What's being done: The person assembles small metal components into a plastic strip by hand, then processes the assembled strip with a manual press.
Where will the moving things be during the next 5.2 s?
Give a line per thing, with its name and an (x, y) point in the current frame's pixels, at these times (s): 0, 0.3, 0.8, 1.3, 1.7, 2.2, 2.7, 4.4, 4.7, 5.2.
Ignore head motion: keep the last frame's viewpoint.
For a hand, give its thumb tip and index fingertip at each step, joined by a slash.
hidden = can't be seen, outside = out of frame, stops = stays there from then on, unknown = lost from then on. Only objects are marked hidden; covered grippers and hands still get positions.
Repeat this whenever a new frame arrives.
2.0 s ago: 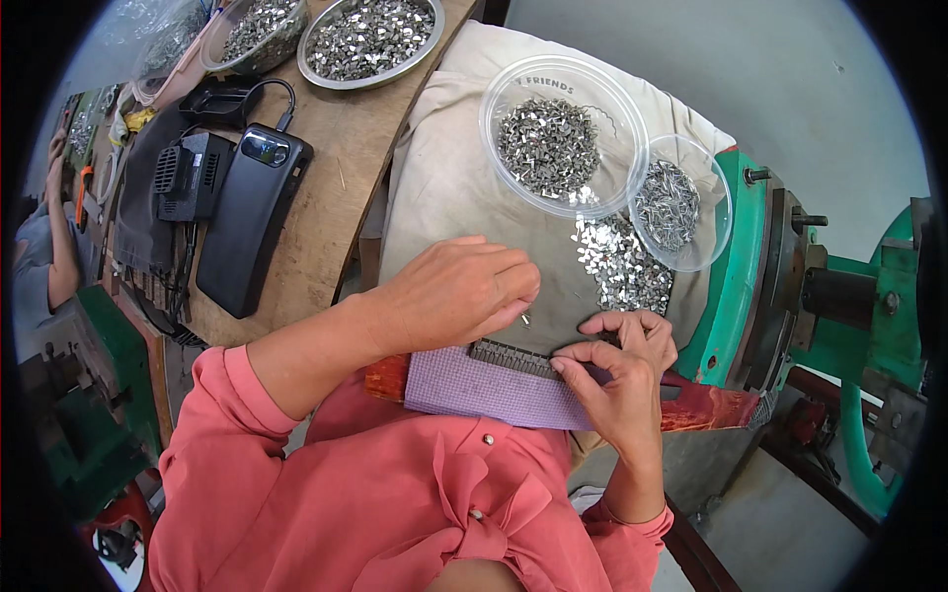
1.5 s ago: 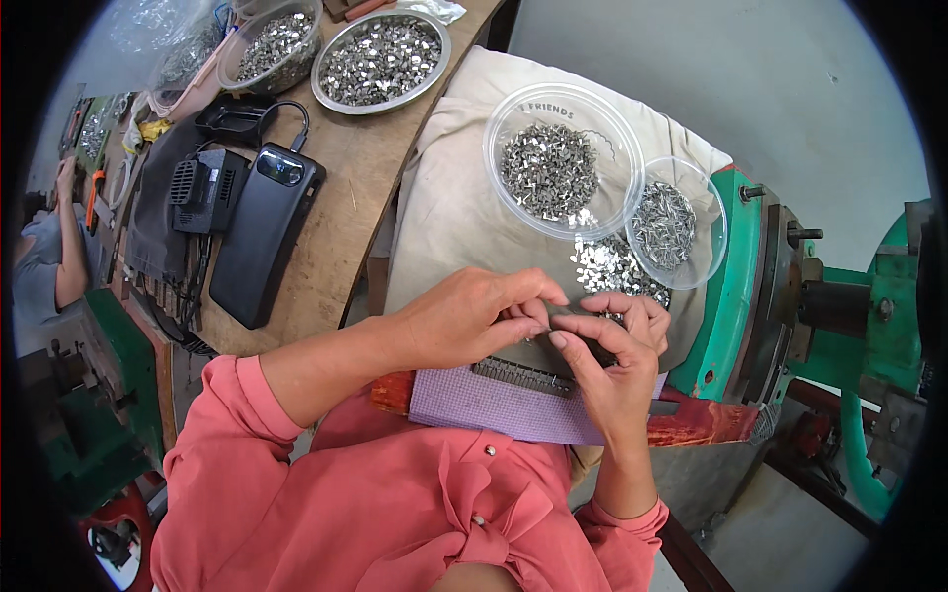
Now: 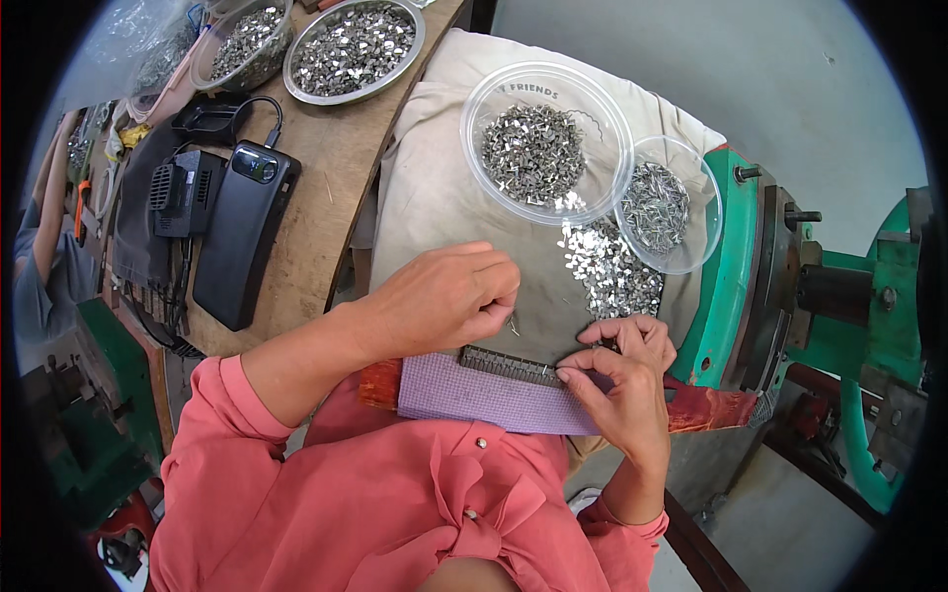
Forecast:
flat metal cover strip: (667, 394) (667, 394) (667, 394) (667, 394) (667, 394) (667, 394) (667, 394) (638, 389) stops
left hand: (496, 308)/(496, 303) (517, 322)/(536, 299) (529, 324)/(557, 283) (506, 283)/(543, 238) (507, 277)/(537, 232) (431, 322)/(461, 298) (445, 379)/(440, 344) (454, 370)/(449, 354) stops
right hand: (565, 380)/(571, 368) (566, 364)/(571, 344) (546, 333)/(554, 321) (534, 366)/(540, 354) (522, 368)/(530, 356) (577, 369)/(581, 356) (546, 376)/(557, 363) (636, 394)/(657, 381) (640, 398)/(663, 383) (634, 409)/(658, 389)

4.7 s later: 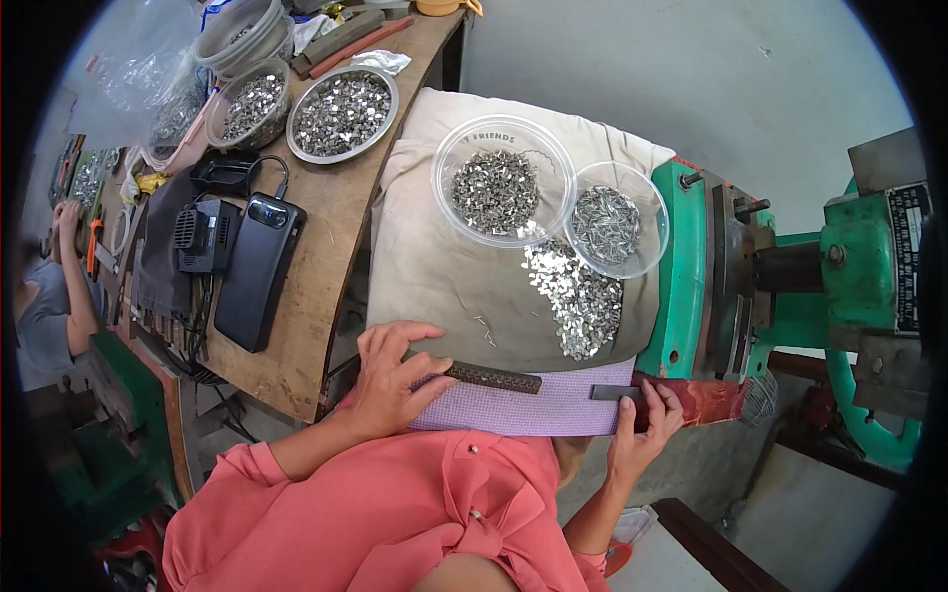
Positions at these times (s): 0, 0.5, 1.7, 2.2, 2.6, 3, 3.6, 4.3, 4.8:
slotted dark jig strip: (490, 376) (491, 378) (483, 375) (493, 380) (499, 391) (733, 408) (722, 405) (739, 351) (727, 350)
flat metal cover strip: (621, 394) (623, 396) (482, 370) (492, 374) (498, 385) (724, 405) (716, 403) (733, 350) (723, 349)
left hand: (447, 387)/(440, 371) (446, 389)/(442, 372) (448, 375)/(434, 370) (443, 388)/(434, 380) (442, 388)/(455, 368) (708, 363)/(717, 356) (718, 363)/(717, 352) (693, 359)/(727, 336) unknown
right hand: (624, 402)/(645, 385) (620, 413)/(640, 391) (506, 393)/(514, 367) (526, 399)/(543, 372) (528, 413)/(540, 393) (696, 426)/(722, 423) (692, 424)/(712, 421) (739, 351)/(741, 336) (736, 337)/(728, 336)

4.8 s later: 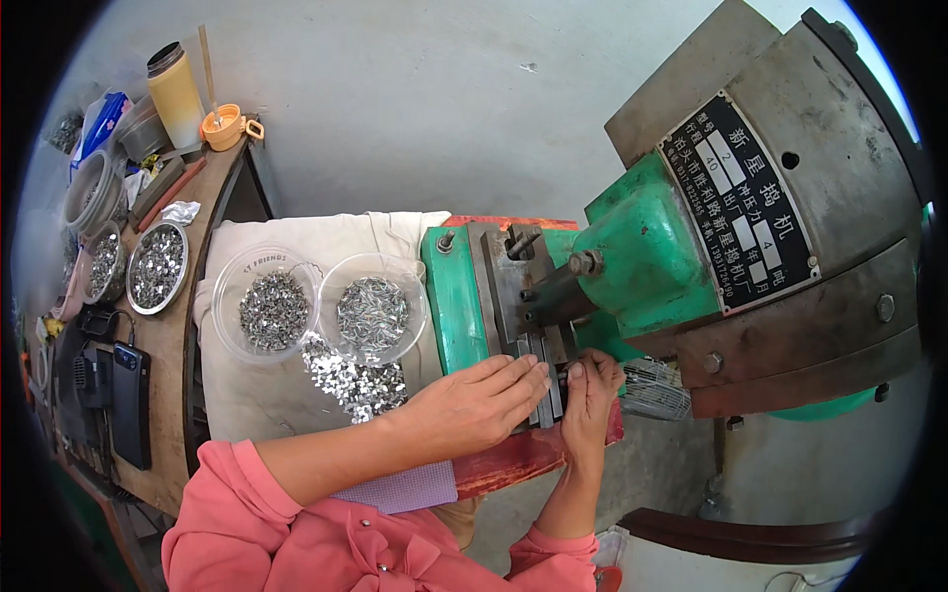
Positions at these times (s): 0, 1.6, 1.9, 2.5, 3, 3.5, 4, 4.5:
slotted dark jig strip: (554, 388) hidden hidden hidden (541, 386) (541, 386) (558, 401) (563, 417)
flat metal cover strip: (555, 386) hidden hidden hidden (543, 384) (543, 384) (560, 399) (566, 417)
green press handwheel: (829, 385) (854, 404) (834, 401) (825, 399) (766, 389) stops
sliding steel press die block: hidden (537, 333) (542, 325) (535, 331) (534, 390) (531, 386) (548, 385) (527, 392)

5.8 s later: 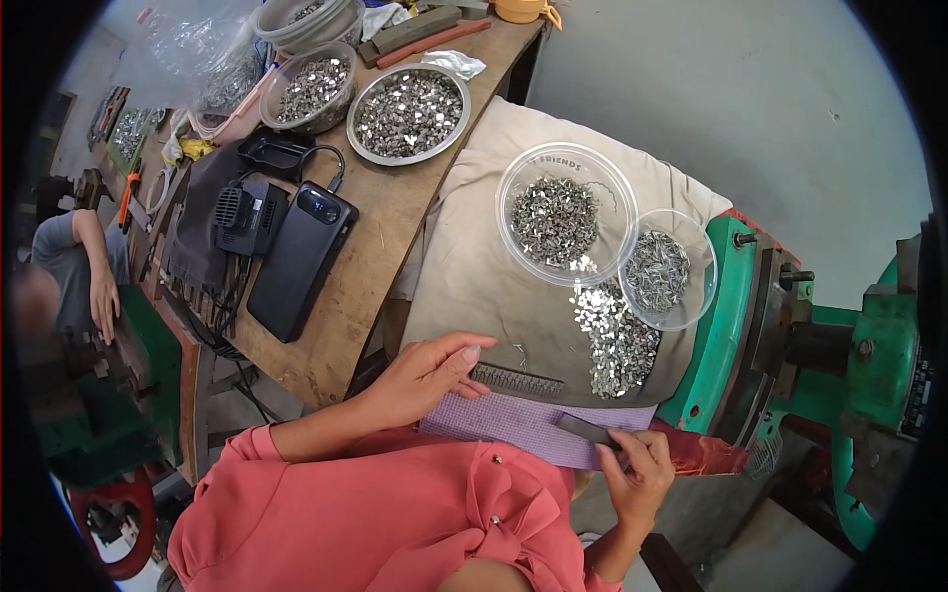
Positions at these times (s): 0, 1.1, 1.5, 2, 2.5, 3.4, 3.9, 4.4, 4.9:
slotted dark jig strip: (515, 379) (518, 373) (524, 350) (554, 203) (516, 391) stops
flat metal cover strip: (590, 431) (593, 443) (595, 451) stops
left hand: (474, 350)/(493, 352) (482, 348)/(498, 369) (479, 331)/(494, 348) (522, 219)/(530, 202) (488, 373)/(501, 387) (476, 388)/(475, 377) (440, 296)/(435, 285) outside (429, 351)/(447, 334)
right hand: (591, 450)/(606, 434) (528, 390)/(532, 363) (556, 379)/(577, 334) (596, 398)/(626, 372) (528, 412)/(539, 382) (554, 415)/(571, 391) (565, 408)/(571, 401) (583, 391)/(590, 392) (606, 289)/(616, 271)

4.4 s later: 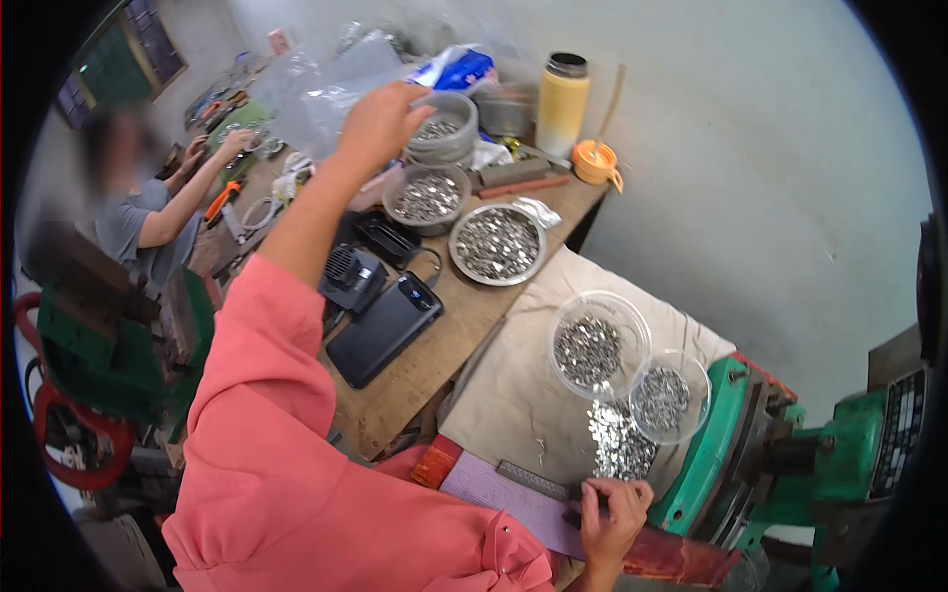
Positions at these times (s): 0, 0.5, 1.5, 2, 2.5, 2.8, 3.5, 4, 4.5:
flat metal cover strip: (575, 518) (575, 518) (575, 518) (575, 518) (575, 518) (575, 518) (575, 518) (584, 518) (617, 537)
left hand: (418, 111)/(422, 91) (477, 424)/(496, 413) (530, 447)/(533, 438) (529, 456)/(532, 448) (527, 451)/(523, 445) (523, 451)/(520, 443) (531, 461)/(527, 452) (526, 454)/(527, 445) (604, 442)/(620, 429)
right hand: (583, 488)/(589, 489) (616, 405)/(626, 391) (539, 465)/(543, 461) (551, 468)/(556, 465) (659, 432)/(665, 429) (590, 463)/(598, 455) (637, 440)/(644, 438) (547, 518)/(571, 503) (593, 524)/(611, 514)

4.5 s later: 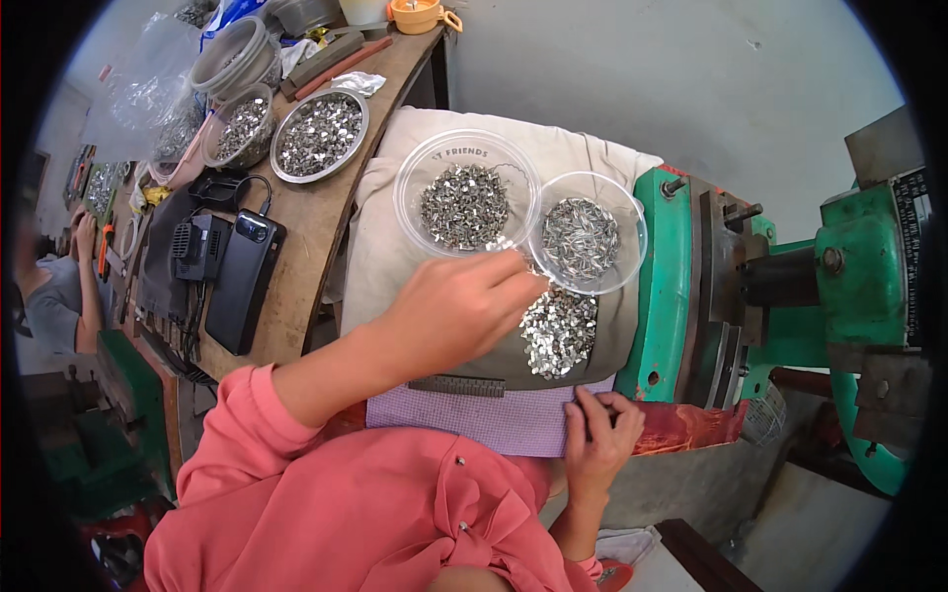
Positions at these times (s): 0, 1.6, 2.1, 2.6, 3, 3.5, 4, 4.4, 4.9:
flat metal cover strip: (588, 425) (607, 416) stops
left hand: (522, 310)/(535, 288) (497, 333)/(500, 309) (464, 405)/(465, 386) (524, 327)/(524, 313) (511, 310)/(505, 297) (500, 323)/(490, 314) (426, 392)/(418, 383) (457, 392)/(454, 383) (455, 402)/(454, 382)
right hand: (564, 407)/(579, 391) (516, 372)/(521, 345) (538, 382)/(545, 370) (532, 337)/(549, 324) (522, 327)/(529, 306) (511, 334)/(529, 316) (490, 385)/(495, 381) (496, 383)/(499, 375) (492, 348)/(498, 341)

